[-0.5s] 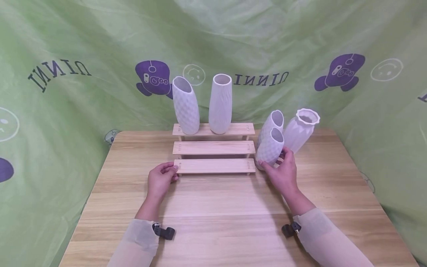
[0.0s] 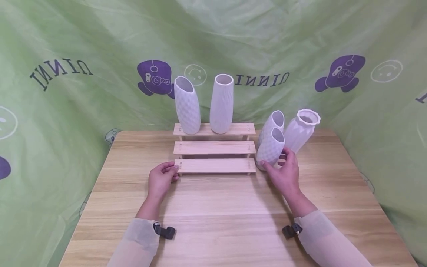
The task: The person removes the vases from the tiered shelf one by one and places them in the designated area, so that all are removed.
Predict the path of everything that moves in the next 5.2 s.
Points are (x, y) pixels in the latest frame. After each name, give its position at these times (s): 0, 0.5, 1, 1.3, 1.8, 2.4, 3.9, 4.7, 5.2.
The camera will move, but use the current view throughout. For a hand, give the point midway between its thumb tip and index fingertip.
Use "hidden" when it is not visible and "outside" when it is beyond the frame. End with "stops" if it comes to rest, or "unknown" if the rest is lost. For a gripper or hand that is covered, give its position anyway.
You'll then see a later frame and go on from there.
right hand: (274, 156) (278, 155) (277, 155) (271, 155) (260, 154) (251, 149) (230, 126) (223, 114) (222, 112)

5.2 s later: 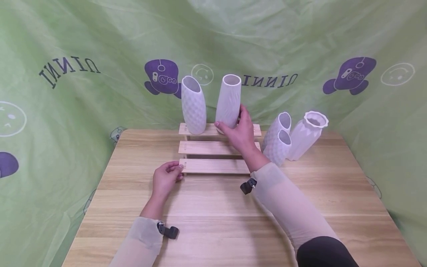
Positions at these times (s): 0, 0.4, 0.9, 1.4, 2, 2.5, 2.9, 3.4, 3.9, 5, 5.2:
white ribbed vase with round rim: (229, 105) (229, 105) (231, 108) (233, 115) (234, 124) (237, 131) (241, 137) (247, 141) (255, 147) (270, 158) (273, 160)
right hand: (228, 113) (228, 113) (229, 117) (231, 123) (231, 134) (234, 139) (236, 145) (241, 150) (249, 156) (262, 166) (266, 167)

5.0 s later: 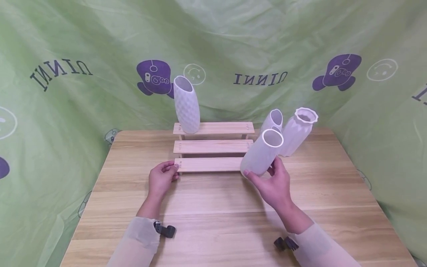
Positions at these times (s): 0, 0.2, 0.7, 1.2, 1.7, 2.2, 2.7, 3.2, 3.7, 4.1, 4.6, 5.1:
white ribbed vase with round rim: (262, 154) (266, 156) (274, 160) (284, 162) (294, 161) (298, 157) (298, 155) (296, 152) stops
right hand: (255, 162) (259, 163) (268, 167) (278, 171) (288, 170) (294, 165) (294, 162) (294, 160) (293, 157) stops

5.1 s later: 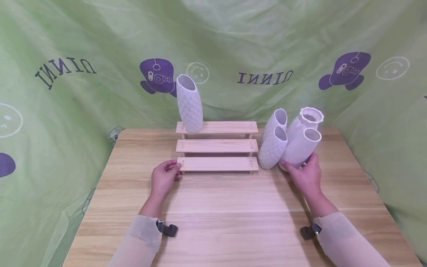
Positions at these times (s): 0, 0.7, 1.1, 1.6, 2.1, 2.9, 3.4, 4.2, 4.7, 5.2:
right hand: (297, 157) (302, 160) (306, 163) (302, 164) (292, 162) (274, 159) (260, 156) (242, 150) (232, 146) (223, 142)

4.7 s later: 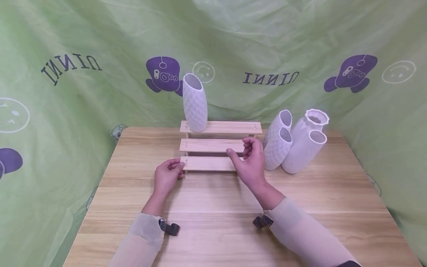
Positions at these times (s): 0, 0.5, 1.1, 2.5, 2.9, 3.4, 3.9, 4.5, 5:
white diamond-pattern vase with slanted rim: (195, 103) (195, 103) (195, 103) (195, 102) (195, 102) (195, 102) (198, 103) (207, 105) (213, 110)
right hand: (236, 146) (228, 142) (220, 134) (198, 115) (197, 112) (196, 111) (199, 113) (206, 116) (213, 120)

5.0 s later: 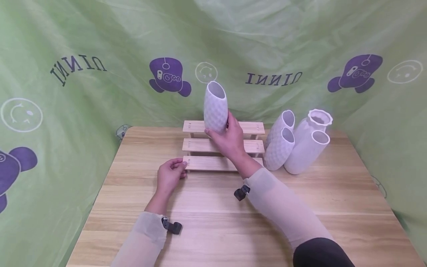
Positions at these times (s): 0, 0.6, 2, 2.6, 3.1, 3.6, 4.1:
white diamond-pattern vase with slanted rim: (216, 110) (224, 114) (244, 133) (250, 141) (255, 148) (262, 153) (270, 159)
right hand: (215, 120) (223, 124) (239, 144) (245, 150) (251, 158) (258, 162) (265, 168)

